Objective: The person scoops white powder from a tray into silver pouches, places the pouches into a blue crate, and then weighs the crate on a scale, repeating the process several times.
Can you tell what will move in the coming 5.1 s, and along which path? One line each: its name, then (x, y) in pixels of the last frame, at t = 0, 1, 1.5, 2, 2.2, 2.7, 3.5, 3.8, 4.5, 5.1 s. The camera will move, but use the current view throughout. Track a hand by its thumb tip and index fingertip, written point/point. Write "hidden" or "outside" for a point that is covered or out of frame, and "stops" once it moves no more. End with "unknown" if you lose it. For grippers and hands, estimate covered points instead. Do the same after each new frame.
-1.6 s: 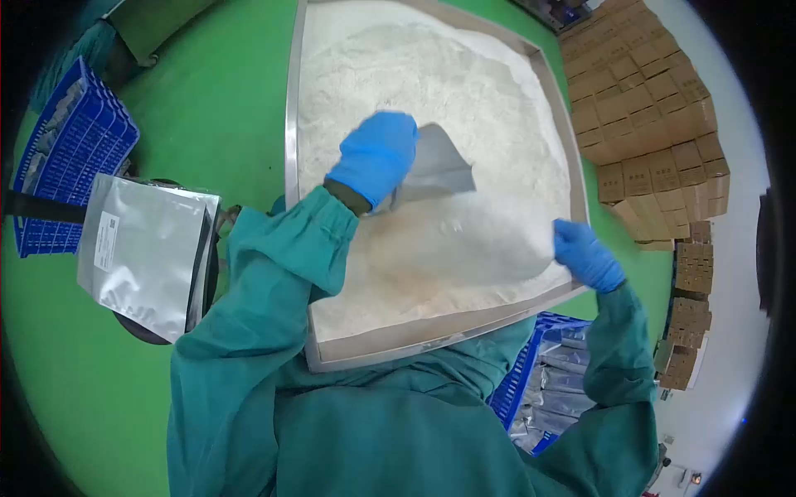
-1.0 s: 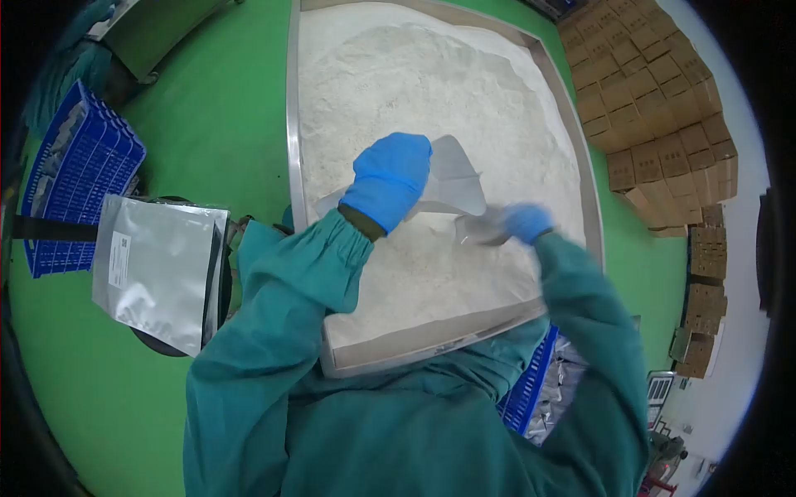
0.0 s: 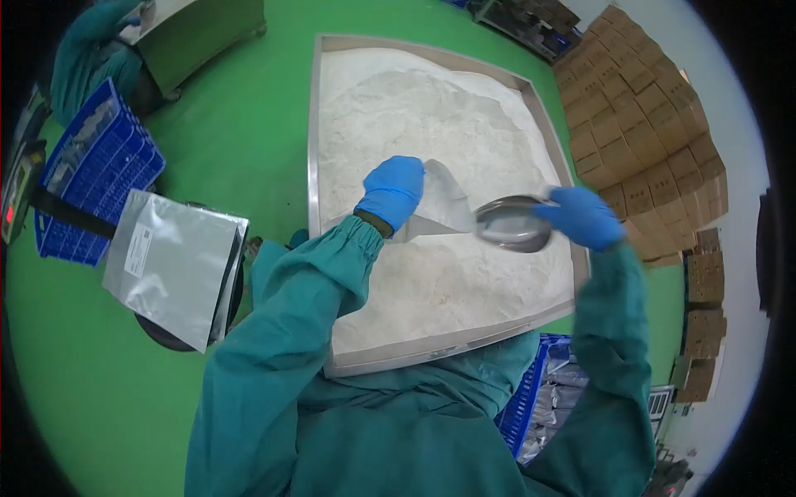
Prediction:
metal scoop: (515, 224) (468, 246) (447, 255) stops
silver foil pouch: (435, 205) (536, 345) (663, 450) outside (582, 472) (574, 462) (570, 443) (575, 447) (623, 491) hidden
left hand: (425, 173)/(411, 178) (514, 330)/(514, 325) (713, 266)/(681, 276) (623, 300)/(612, 287) (617, 310)/(609, 308) (595, 374)/(591, 367) (576, 363)/(578, 348) (576, 363)/(586, 341) (594, 442)/(630, 407) (221, 328)/(204, 324)
right hand: (537, 212)/(552, 211) (626, 359)/(607, 364) (673, 471)/(674, 457) (637, 492)/(635, 496) (607, 474)/(605, 477) (576, 483)/(576, 476) (556, 450)/(555, 443) (565, 458)/(561, 447) (622, 408)/(627, 385) (551, 301)/(550, 321)

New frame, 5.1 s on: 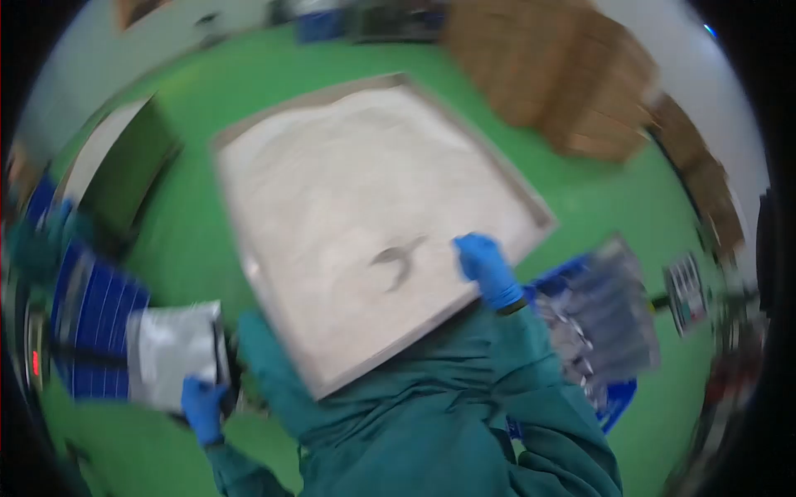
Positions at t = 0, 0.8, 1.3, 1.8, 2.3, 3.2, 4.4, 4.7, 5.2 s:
metal scoop: (396, 261) (402, 202) (366, 286) (418, 233) (432, 197) (364, 222) (367, 217) (431, 188) (390, 277)
silver foil pouch: (174, 355) (171, 354) (216, 218) (323, 191) (345, 236) (343, 250) (337, 250) (345, 230) (343, 196)
left hand: (221, 389)/(207, 390) (189, 385)/(186, 387) (185, 298)/(174, 264) (354, 225)/(340, 215) (320, 217)/(319, 223) (322, 214)/(321, 222) (312, 215)/(313, 223) (315, 213)/(313, 221) (286, 197)/(279, 205)
right hand: (455, 245)/(467, 263) (421, 200)/(414, 189) (387, 268)/(389, 265) (449, 223)/(454, 220) (442, 193)/(450, 186) (373, 198)/(383, 194) (373, 192)/(384, 188) (417, 173)/(430, 164) (401, 149)/(411, 169)

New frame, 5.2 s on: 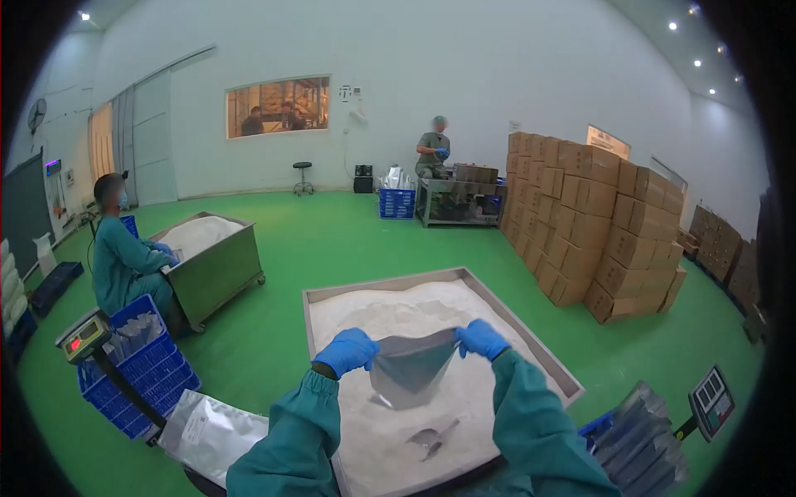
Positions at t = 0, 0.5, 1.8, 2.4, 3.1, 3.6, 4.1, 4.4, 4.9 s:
silver foil pouch: (412, 367) (459, 453) hidden outside outside outside outside outside outside
left hand: (375, 359)/(368, 363) (428, 454)/(417, 457) (538, 385)/(524, 386) (563, 413)/(554, 412) (592, 442)/(588, 426) (592, 444)/(590, 428) (591, 448)/(590, 425) (624, 412)/(618, 408) (543, 451)/(551, 420)
right hand: (455, 340)/(460, 354) (512, 415)/(523, 424) unknown

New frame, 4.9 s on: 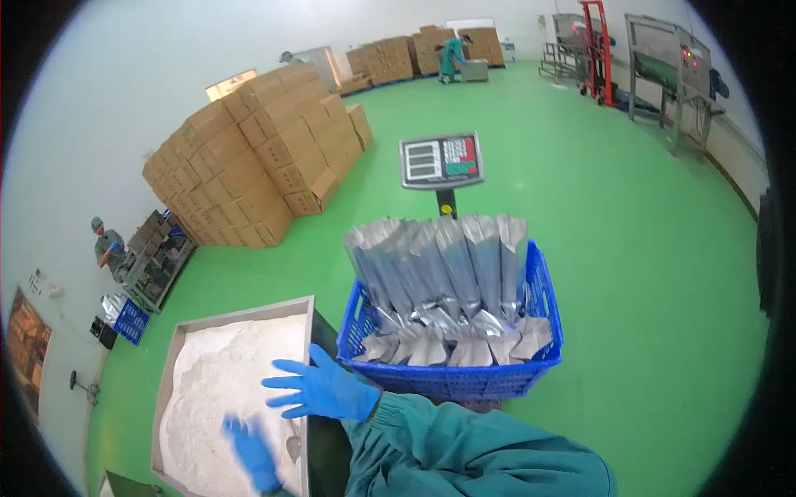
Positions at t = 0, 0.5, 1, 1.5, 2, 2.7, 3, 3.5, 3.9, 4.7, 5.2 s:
metal scoop: (294, 446) (294, 446) (298, 449) (175, 417) (300, 467) (259, 426) (242, 440) (313, 439) (253, 421) (322, 440) (233, 430)
silver foil pouch: hidden outside outside outside outside (197, 472) outside (215, 472) (211, 472) (211, 472) (222, 475)
left hand: (271, 420)/(239, 402) outside outside outside outside (215, 466)/(214, 466) (209, 470)/(212, 468) (203, 477)/(209, 481) stops
right hand: (320, 345)/(283, 356) (261, 401)/(267, 408) (284, 446)/(277, 439) (177, 413)/(170, 409) (281, 455)/(280, 453) (241, 423)/(245, 416) (218, 445)/(219, 435) (281, 447)/(286, 442) (205, 431)/(214, 426) (288, 456)/(292, 453) (191, 443)/(194, 435)

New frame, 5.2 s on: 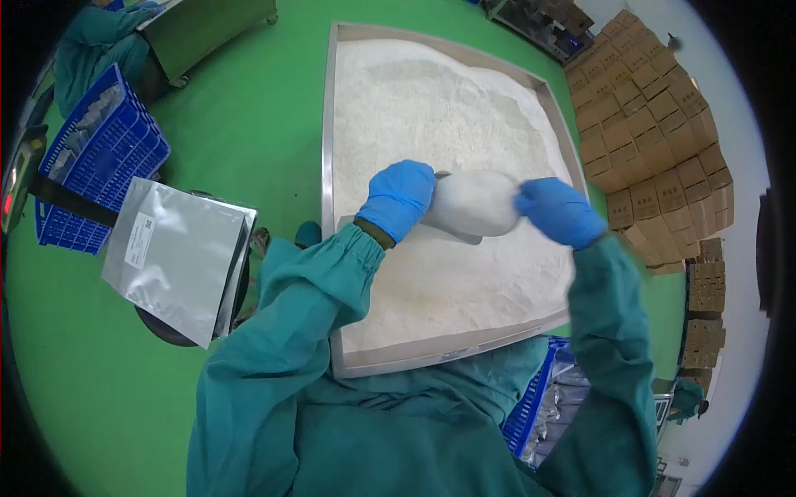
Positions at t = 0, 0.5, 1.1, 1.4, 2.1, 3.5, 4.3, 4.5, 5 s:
metal scoop: (478, 203) (445, 262) stops
silver foil pouch: (443, 224) (440, 208) (550, 209) (533, 308) (546, 379) outside (594, 491) (606, 494) (632, 415)
left hand: (430, 179)/(419, 185) (424, 212)/(404, 210) (537, 161)/(534, 144) (466, 317)/(437, 305) (502, 402)/(471, 401) (625, 298)/(607, 296) (578, 286)/(562, 287) (594, 320)/(581, 321) (530, 283)/(515, 286)
right hand: (524, 202)/(531, 205) (469, 209)/(482, 216) (596, 241)/(583, 257) (574, 317)/(569, 331) (586, 364)/(576, 375) outside (617, 496)/outside outside/(634, 496) (660, 427)/(660, 423)

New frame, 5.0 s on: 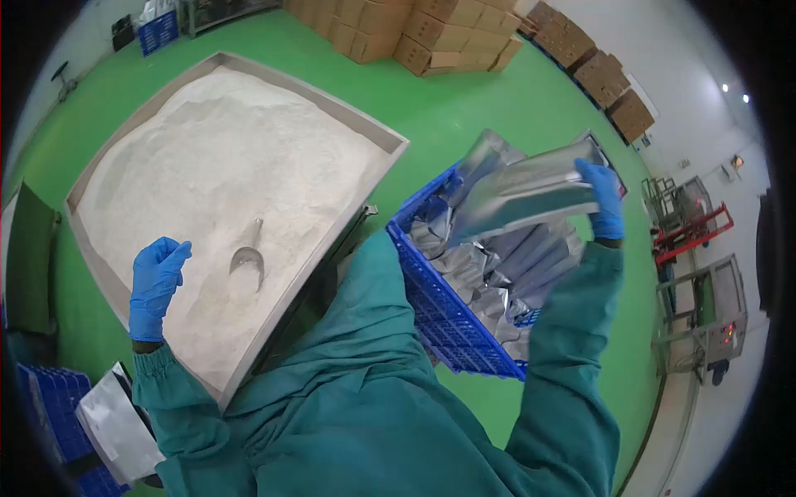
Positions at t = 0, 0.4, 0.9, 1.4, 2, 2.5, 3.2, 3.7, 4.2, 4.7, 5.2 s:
silver foil pouch: (522, 196) (433, 202) (429, 208) (421, 215) (449, 203) (434, 207) (445, 213) (444, 209) (444, 209) (444, 209) hidden
left hand: (188, 247)/(184, 261) (136, 296)/(138, 308) (158, 274)/(157, 286) (188, 251)/(187, 262) (390, 207)/(393, 195) (397, 180)/(409, 184) (403, 187)/(409, 189) (419, 170)/(399, 162) (442, 281)/(442, 220) (126, 436)/(123, 436) unknown
right hand: (580, 171)/(577, 167) (444, 181)/(452, 180) (452, 180)/(456, 181) (435, 180)/(440, 191) (586, 310)/(574, 305) (557, 294)/(553, 283) (553, 292)/(542, 287) (581, 287)/(573, 285) (493, 232)/(453, 211) (443, 250)/(438, 249) unknown

